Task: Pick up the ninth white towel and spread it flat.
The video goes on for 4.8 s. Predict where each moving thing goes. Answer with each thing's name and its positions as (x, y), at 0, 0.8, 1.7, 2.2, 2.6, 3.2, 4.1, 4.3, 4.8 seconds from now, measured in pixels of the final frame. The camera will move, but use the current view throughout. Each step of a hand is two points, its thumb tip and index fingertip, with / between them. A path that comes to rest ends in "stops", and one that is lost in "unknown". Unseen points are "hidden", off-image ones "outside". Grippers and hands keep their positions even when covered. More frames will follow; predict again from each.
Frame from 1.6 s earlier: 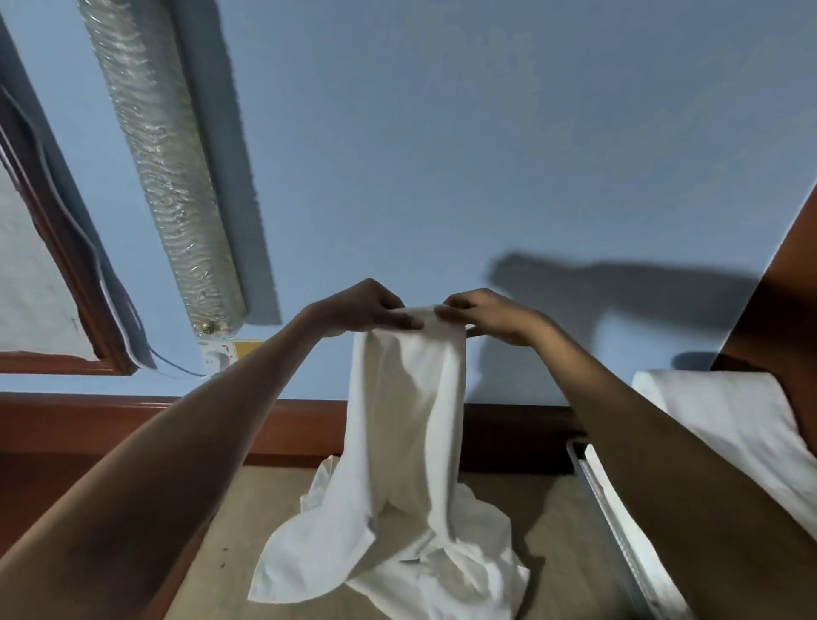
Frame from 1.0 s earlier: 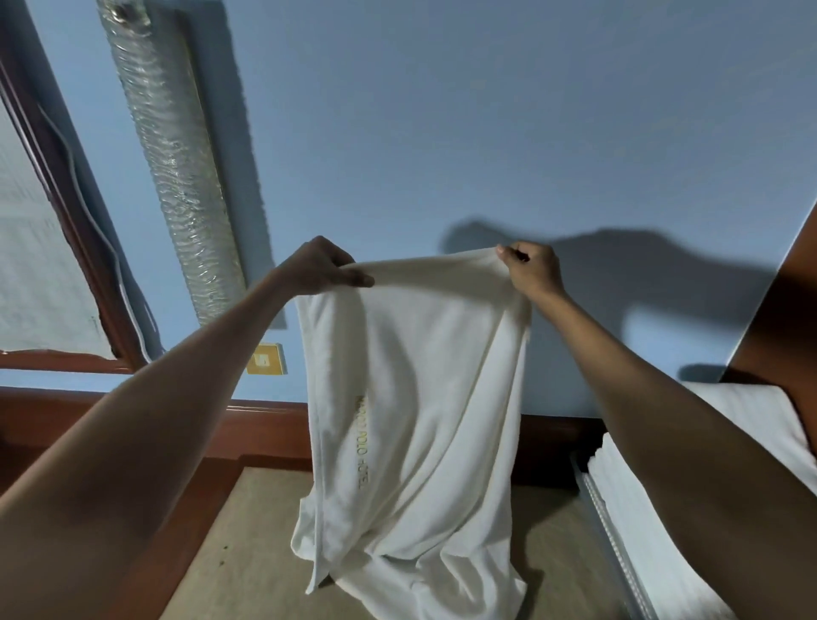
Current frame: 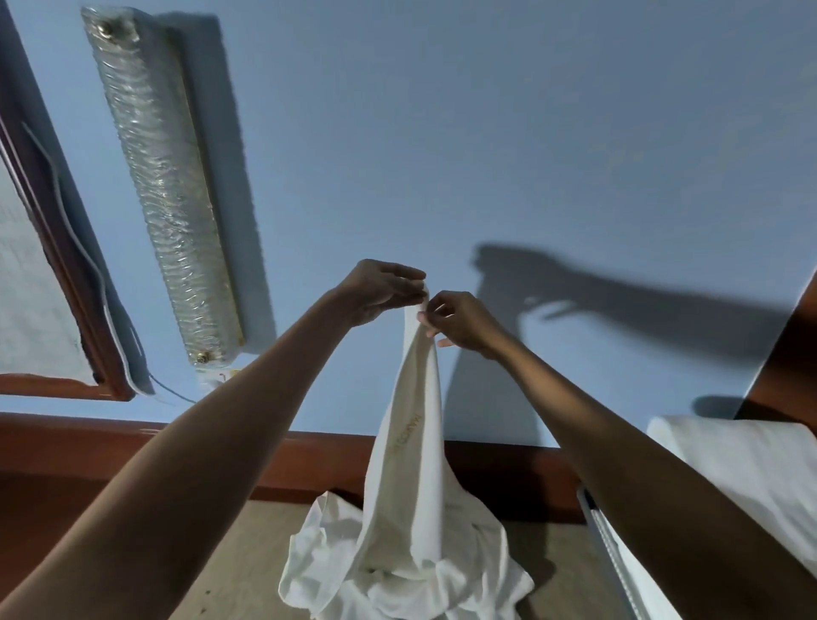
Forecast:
white towel with gold lettering: (408, 505) (425, 458) (408, 451) (408, 471) (394, 441) (393, 452) (366, 482) (361, 476) (327, 484)
left hand: (418, 293)/(419, 284) (340, 263)/(340, 270) (302, 236)/(304, 260) (388, 295)/(387, 308) (314, 266)/(314, 281) (365, 273)/(356, 293) (366, 278)/(362, 301) (356, 253)/(354, 275) (266, 219)/(250, 249)
right hand: (418, 315)/(425, 320) (435, 297)/(449, 311) (431, 331)/(457, 343) (397, 274)/(423, 295) (427, 285)/(441, 302) (409, 284)/(437, 296) (392, 297)/(391, 305) (372, 292)/(372, 307) (296, 234)/(317, 281)

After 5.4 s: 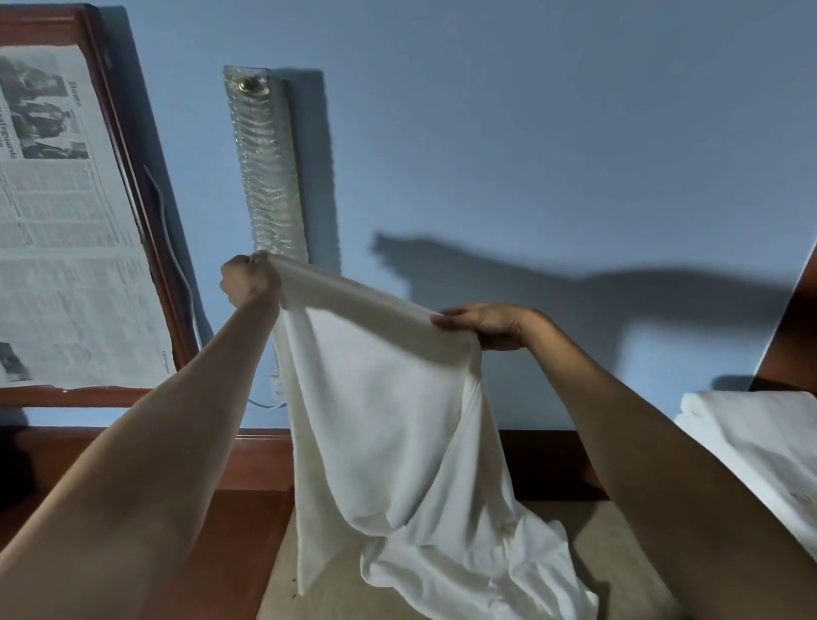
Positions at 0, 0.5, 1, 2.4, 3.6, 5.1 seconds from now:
white towel with gold lettering: (402, 447) (435, 444) (413, 445) (428, 442) (428, 441) (507, 485)
left hand: (258, 260)/(268, 272) (427, 271)/(413, 280) (380, 224)/(375, 231) (420, 313)/(421, 304) (426, 292)/(415, 310) (513, 364)/(512, 352)
right hand: (433, 321)/(428, 334) (429, 253)/(470, 261) (438, 343)/(439, 348) (416, 262)/(445, 278) (436, 314)/(454, 315) (518, 335)/(537, 354)

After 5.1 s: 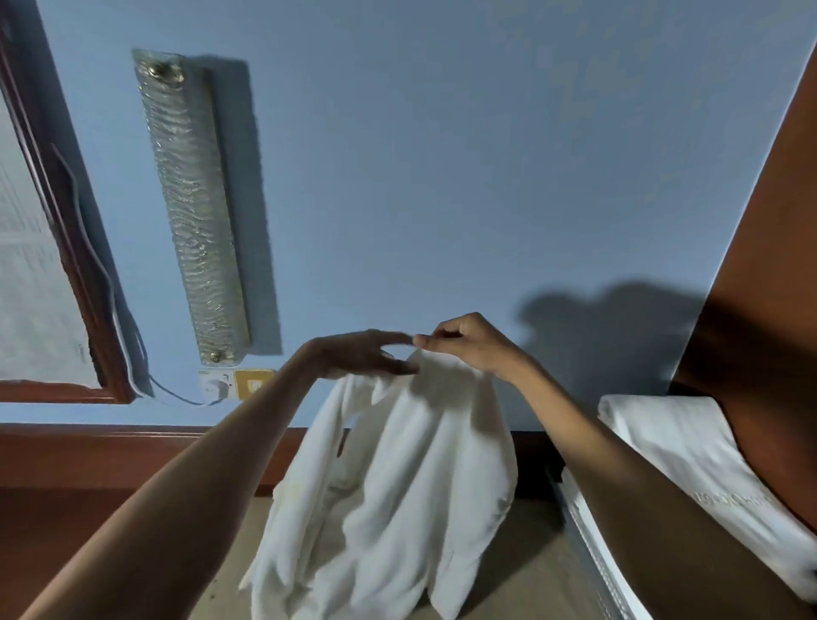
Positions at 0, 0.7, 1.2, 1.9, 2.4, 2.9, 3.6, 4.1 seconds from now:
white towel with gold lettering: (396, 486) (433, 520) (427, 553) (371, 509) (302, 465) (245, 396) (198, 452) (217, 463)
left hand: (415, 368)/(420, 355) (386, 327)/(386, 335) (409, 375)/(423, 352) (384, 353)/(391, 349) (342, 296)/(354, 291) (248, 202)/(261, 188) (79, 256)/(86, 236) (56, 246)/(72, 226)
right hand: (415, 339)/(435, 358) (474, 361)/(485, 376) (441, 372)/(438, 369) (406, 346)/(400, 355) (360, 310)/(382, 339) (356, 264)/(375, 288) (434, 329)/(476, 333) (505, 341)/(507, 331)

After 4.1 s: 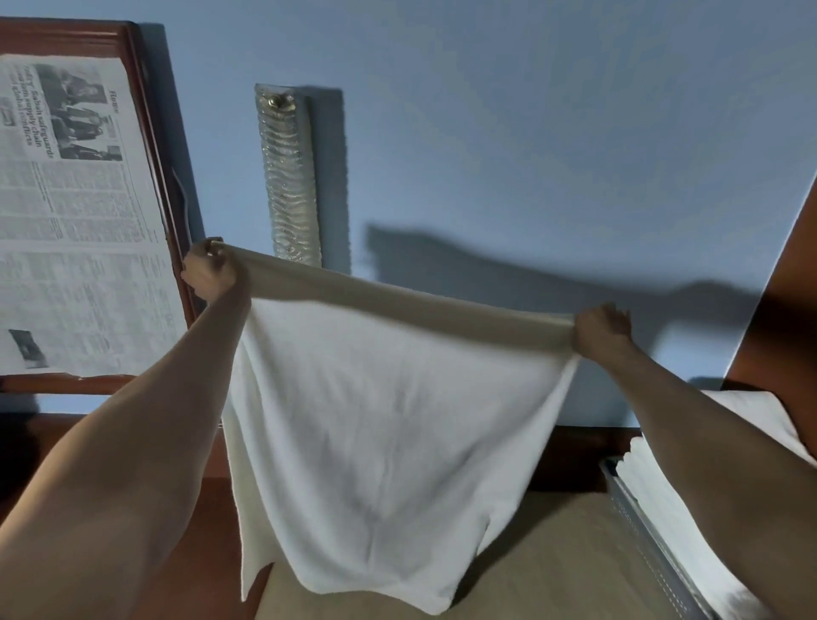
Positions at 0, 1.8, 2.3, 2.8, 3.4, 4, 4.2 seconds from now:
white towel with gold lettering: (389, 428) outside outside (472, 579) (470, 599) stops
right hand: (586, 335)/(585, 326) (746, 444)/(737, 444) (648, 509)/(653, 515) (568, 448)/(568, 450) (515, 498)/(518, 485) (508, 506)/(506, 488) (529, 498)/(535, 482)

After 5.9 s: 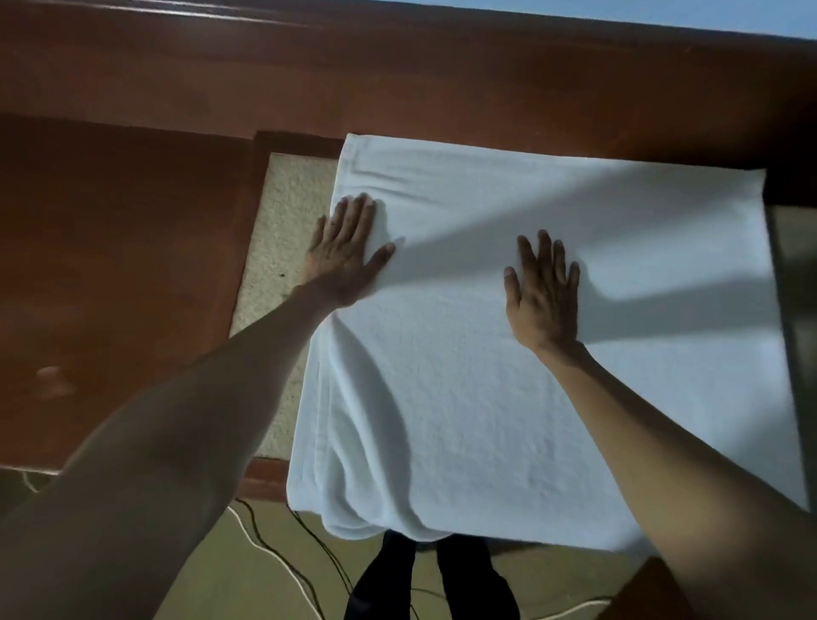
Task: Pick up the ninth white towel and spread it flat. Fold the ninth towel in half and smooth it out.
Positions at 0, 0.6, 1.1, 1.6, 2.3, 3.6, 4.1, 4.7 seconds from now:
white towel with gold lettering: (549, 345) (567, 369) (563, 396) (550, 387) (547, 392) (547, 392) (547, 392) (556, 396)
left hand: (387, 246)/(366, 202) (334, 423)/(316, 435) (314, 497)/(301, 509) (298, 536)/(293, 530) (365, 498)/(355, 440) (506, 453)/(488, 400) (516, 456)/(495, 404) (336, 547)/(345, 547)
right hand: (513, 271)/(527, 241) (487, 424)/(507, 384) (494, 469)/(517, 427) (495, 474)/(518, 427) (503, 472)/(521, 430) (588, 503)/(594, 455) (789, 551)/(807, 520) (719, 554)/(660, 519)

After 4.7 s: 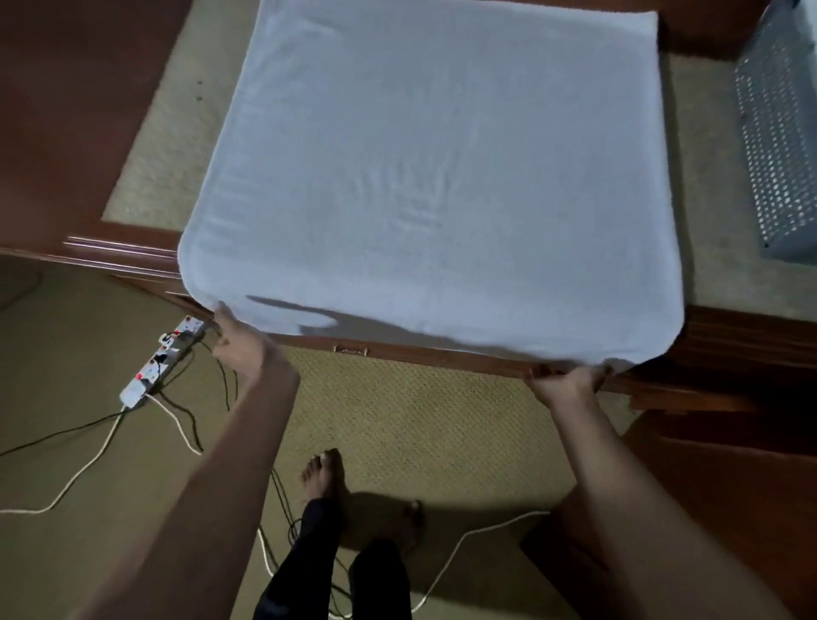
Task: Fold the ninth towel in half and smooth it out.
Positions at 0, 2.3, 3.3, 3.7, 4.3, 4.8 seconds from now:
white towel with gold lettering: (447, 179) (443, 117) stops
left hand: (223, 303)/(238, 319) (254, 51)/(261, 58) (447, 180)/(447, 136) (447, 180)/(446, 138) (377, 159)/(376, 116) (297, 133)/(275, 96)
right hand: (608, 360)/(561, 342) (660, 121)/(671, 139) (595, 171)/(617, 149) (512, 170)/(529, 141) (494, 173)/(508, 151) (489, 170)/(507, 147)

